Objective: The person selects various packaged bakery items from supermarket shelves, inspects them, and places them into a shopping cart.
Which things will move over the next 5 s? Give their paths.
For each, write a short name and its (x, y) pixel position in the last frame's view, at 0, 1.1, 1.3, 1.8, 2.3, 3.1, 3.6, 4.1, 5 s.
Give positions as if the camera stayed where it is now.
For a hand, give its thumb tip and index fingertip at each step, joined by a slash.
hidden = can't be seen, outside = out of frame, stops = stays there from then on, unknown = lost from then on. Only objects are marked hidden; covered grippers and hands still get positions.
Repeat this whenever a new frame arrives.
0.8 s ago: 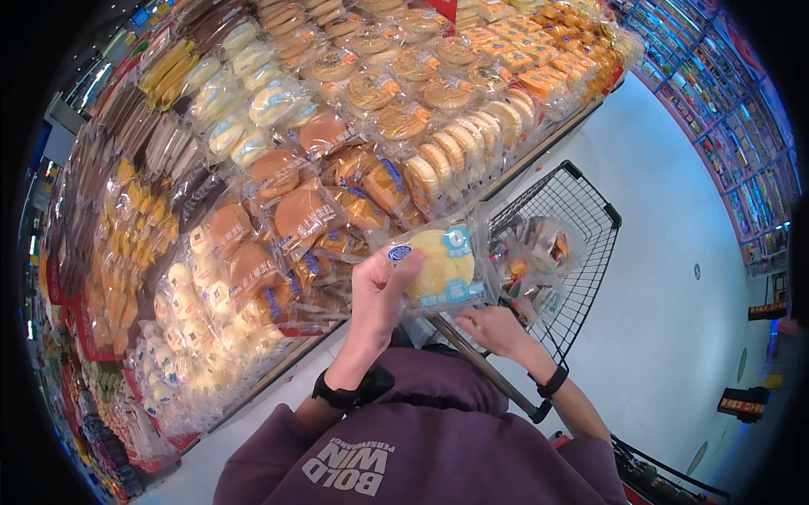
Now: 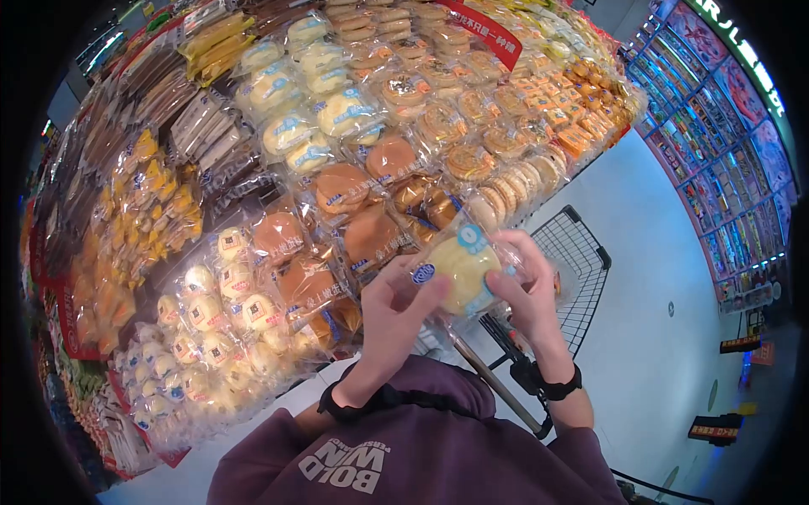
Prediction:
pale yellow bun in clear wrapper with blue print: (463, 269) (434, 201) (387, 103) (344, 94) hidden hidden (348, 100) stops
left hand: (443, 279)/(437, 259) (368, 265)/(367, 215) (384, 284)/(372, 218) (388, 292)/(390, 231) (393, 293)/(394, 235) (375, 307)/(376, 248) (397, 323)/(403, 270) (392, 328)/(399, 277) (476, 337)/(487, 329)
right hand: (482, 275)/(489, 237) (430, 196)/(379, 159) (383, 102)/(343, 71) (332, 122)/(310, 79) (259, 122)/(236, 96) (257, 103)/(240, 83) (309, 157)/(257, 146) (306, 156)/(255, 135) (477, 376)/(482, 362)

